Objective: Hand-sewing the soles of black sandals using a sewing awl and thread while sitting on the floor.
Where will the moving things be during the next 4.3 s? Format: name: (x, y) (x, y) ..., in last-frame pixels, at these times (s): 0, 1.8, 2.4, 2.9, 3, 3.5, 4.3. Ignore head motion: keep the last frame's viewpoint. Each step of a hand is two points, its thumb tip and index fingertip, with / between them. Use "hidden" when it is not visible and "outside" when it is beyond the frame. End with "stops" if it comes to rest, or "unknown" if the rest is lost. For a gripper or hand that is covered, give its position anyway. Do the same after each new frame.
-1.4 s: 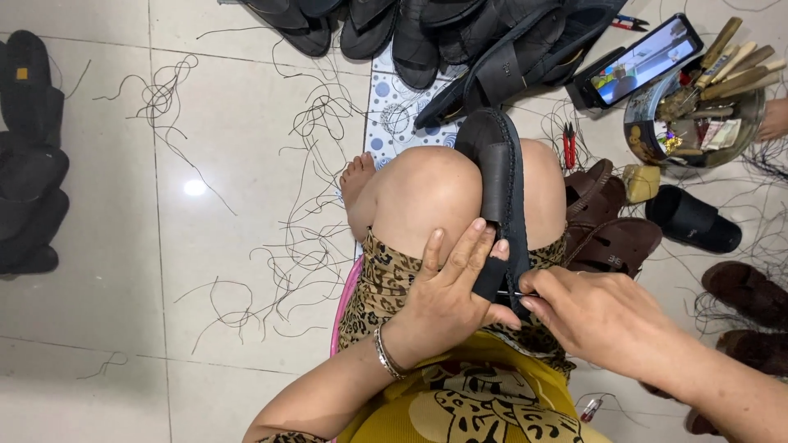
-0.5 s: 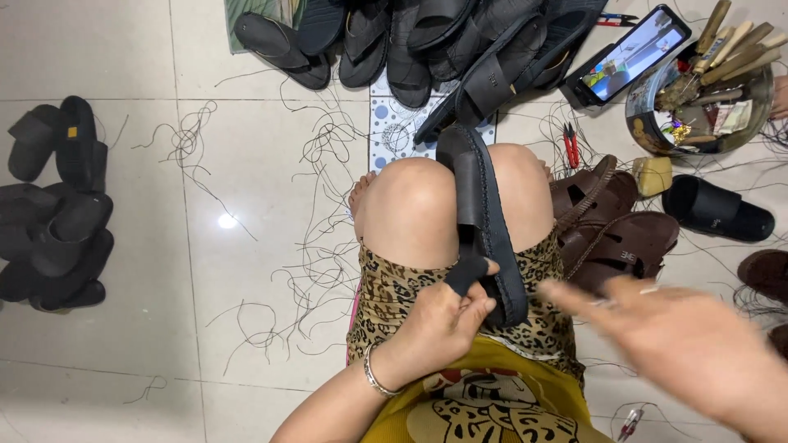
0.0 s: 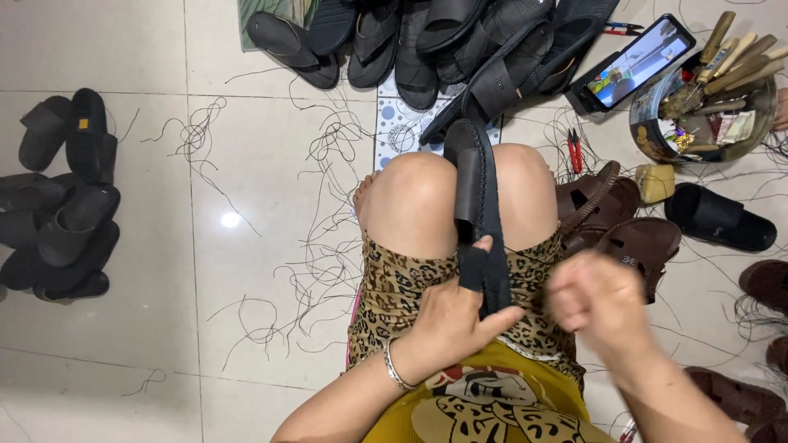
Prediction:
black slide sandal with stitched sole: (478, 214) (462, 225) (442, 223) (451, 269) (452, 269) (455, 273) (469, 268)
sewing awl: hidden hidden (562, 307) (478, 349) (476, 350) (482, 363) (480, 346)
black sewing thread: hidden (657, 340) (504, 252) (520, 240) stops
left hand: (514, 317)/(482, 241) (489, 324)/(492, 295) (449, 323)/(409, 325) (441, 362)/(423, 372) (442, 365)/(425, 372) (453, 366)/(430, 375) (471, 372)/(437, 372)
right hand: (591, 273)/(576, 276) (691, 372)/(688, 370) (562, 323)/(561, 270) (487, 361)/(460, 336) (484, 362)/(457, 338) (495, 370)/(462, 346) (482, 357)/(478, 337)

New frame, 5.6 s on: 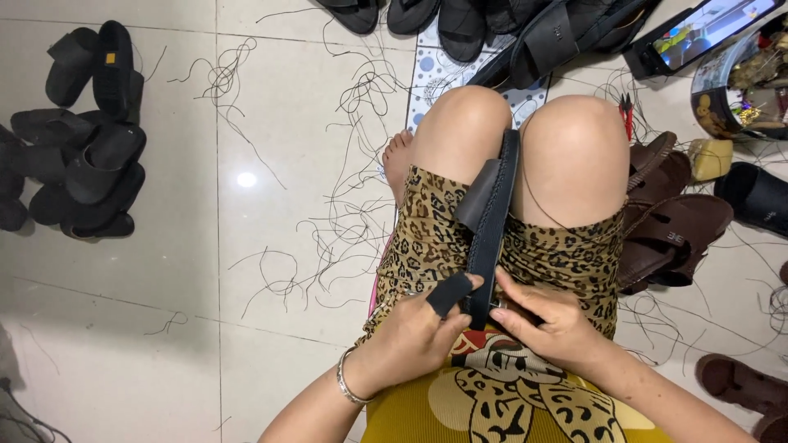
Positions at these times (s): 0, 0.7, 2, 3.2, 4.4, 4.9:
black slide sandal with stitched sole: (491, 228) (495, 243) (490, 231) (494, 234) (504, 240) (497, 235)
sewing awl: (515, 311) (534, 329) hidden (518, 336) (532, 325) (527, 319)
left hand: (462, 319)/(475, 283) (465, 327)/(480, 292) (446, 319)/(423, 296) (495, 336)/(457, 334) (463, 300)/(447, 294) (464, 314)/(471, 301)
right hand: (501, 320)/(500, 276) (527, 337)/(502, 296) outside (527, 337)/(499, 311) (517, 339)/(522, 286) (514, 336)/(511, 287)

